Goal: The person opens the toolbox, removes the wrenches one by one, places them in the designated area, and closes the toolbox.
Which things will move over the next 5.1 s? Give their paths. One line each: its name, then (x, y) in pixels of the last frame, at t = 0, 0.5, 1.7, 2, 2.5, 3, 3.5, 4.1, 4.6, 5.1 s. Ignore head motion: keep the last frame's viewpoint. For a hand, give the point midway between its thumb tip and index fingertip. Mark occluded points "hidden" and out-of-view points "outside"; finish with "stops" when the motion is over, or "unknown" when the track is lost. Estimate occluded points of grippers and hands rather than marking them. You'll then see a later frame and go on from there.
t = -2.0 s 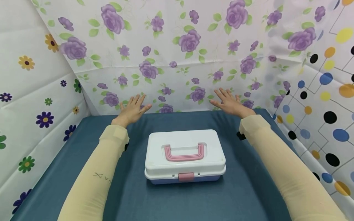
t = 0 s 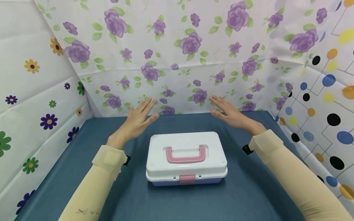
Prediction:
left hand: (155, 107) (160, 112) (165, 134) (166, 144) (165, 159) (165, 168) stops
right hand: (208, 105) (207, 110) (203, 126) (203, 131) (200, 140) (198, 148) (194, 159) (191, 173) (189, 180) (187, 187)

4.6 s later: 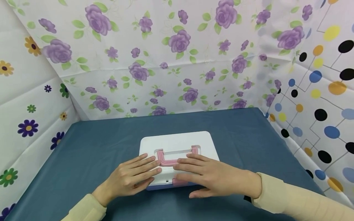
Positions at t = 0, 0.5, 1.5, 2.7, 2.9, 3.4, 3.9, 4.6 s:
right hand: (181, 184) (179, 191) (177, 196) (175, 192) (174, 192) (173, 192) (172, 193) (172, 195)

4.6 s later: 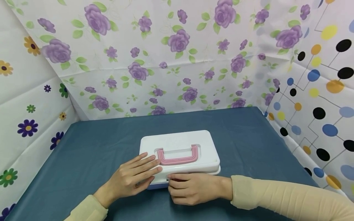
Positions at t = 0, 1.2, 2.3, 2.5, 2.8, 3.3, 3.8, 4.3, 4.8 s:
right hand: (172, 194) (175, 199) (177, 206) (178, 207) (179, 208) (180, 204) (179, 205) (182, 180) (198, 160)

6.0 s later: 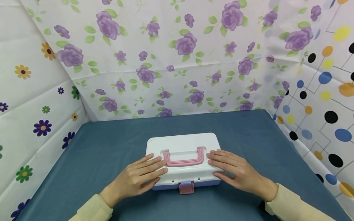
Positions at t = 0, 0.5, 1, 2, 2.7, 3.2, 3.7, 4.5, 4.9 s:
left hand: (161, 172) (161, 174) (161, 170) (158, 159) (157, 159) (158, 164) (158, 162) (157, 159) (158, 158)
right hand: (209, 167) (210, 167) (209, 164) (209, 151) (208, 147) (208, 145) (207, 144) (210, 152) (212, 154)

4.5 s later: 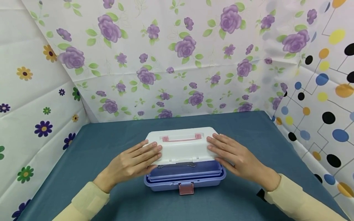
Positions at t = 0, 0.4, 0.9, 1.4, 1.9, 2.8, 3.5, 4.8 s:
left hand: (157, 159) (158, 158) (158, 155) (155, 152) (151, 150) (150, 147) (150, 143) (150, 135)
right hand: (209, 152) (211, 154) (213, 149) (213, 146) (212, 146) (213, 143) (212, 139) (210, 130)

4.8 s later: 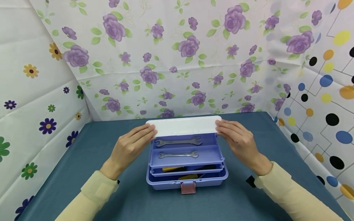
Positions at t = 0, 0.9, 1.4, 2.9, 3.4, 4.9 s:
left hand: (154, 134) (152, 127) (147, 129) (147, 123) (147, 121) (145, 118)
right hand: (214, 130) (213, 124) (213, 123) (211, 116) (215, 112) (215, 114)

